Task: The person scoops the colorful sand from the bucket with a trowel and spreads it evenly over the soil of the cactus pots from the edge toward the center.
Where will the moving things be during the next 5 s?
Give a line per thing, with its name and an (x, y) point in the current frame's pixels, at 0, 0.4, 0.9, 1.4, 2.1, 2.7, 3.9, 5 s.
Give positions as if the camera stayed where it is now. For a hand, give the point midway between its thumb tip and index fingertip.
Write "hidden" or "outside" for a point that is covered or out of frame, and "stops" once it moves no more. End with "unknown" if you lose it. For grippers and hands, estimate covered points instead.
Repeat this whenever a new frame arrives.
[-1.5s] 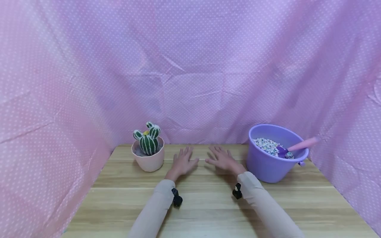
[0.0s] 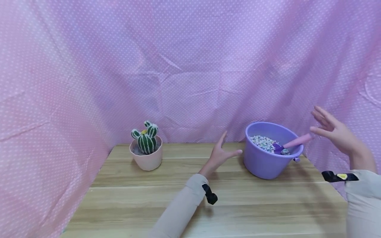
purple plastic bucket: (271, 151) (271, 151) (269, 150) (264, 148) (235, 147) (213, 147) stops
purple trowel with pink handle: (289, 145) (289, 145) (289, 145) (289, 145) (289, 145) (289, 145) (229, 140) (226, 134)
left hand: (233, 141) (247, 144) (248, 142) (244, 138) (215, 135) (193, 137) (194, 132) (193, 133)
right hand: (315, 118) (306, 138) (294, 148) (288, 148) (256, 145) (231, 144) (238, 135) (229, 126)

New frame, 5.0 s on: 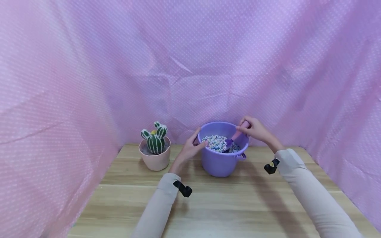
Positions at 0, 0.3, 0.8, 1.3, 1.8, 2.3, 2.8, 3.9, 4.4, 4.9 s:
purple trowel with pink handle: (235, 137) (236, 139) (238, 135) (236, 132) (231, 135) (229, 136) (228, 135) (214, 124) (220, 124) (230, 127)
right hand: (238, 128) (238, 130) (243, 126) (243, 124) (237, 127) (238, 130) (238, 129) (236, 129) (241, 128) (248, 127)

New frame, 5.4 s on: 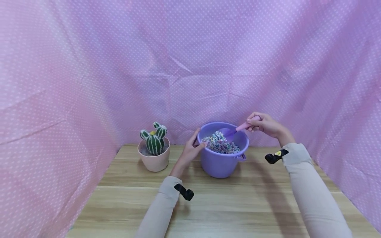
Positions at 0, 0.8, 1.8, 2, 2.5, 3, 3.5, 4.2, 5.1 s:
purple trowel with pink handle: (237, 130) (226, 121) (187, 132) (184, 134) (182, 138) stops
left hand: (201, 136) (181, 130) (140, 145) stops
right hand: (249, 122) (238, 114) (197, 123) (194, 126) (190, 130) (189, 130) stops

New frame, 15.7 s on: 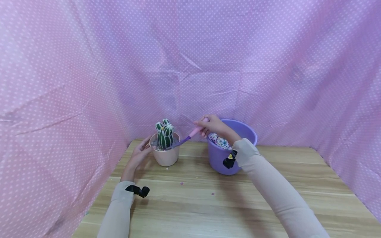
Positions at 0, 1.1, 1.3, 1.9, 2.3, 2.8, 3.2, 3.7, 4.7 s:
purple trowel with pink handle: (190, 136) (251, 121) (252, 125) (247, 131) (243, 135) stops
left hand: (149, 142) (204, 130) (208, 133) stops
right hand: (195, 125) (255, 112) (253, 116) (249, 122) (247, 127) (243, 127) (244, 130) stops

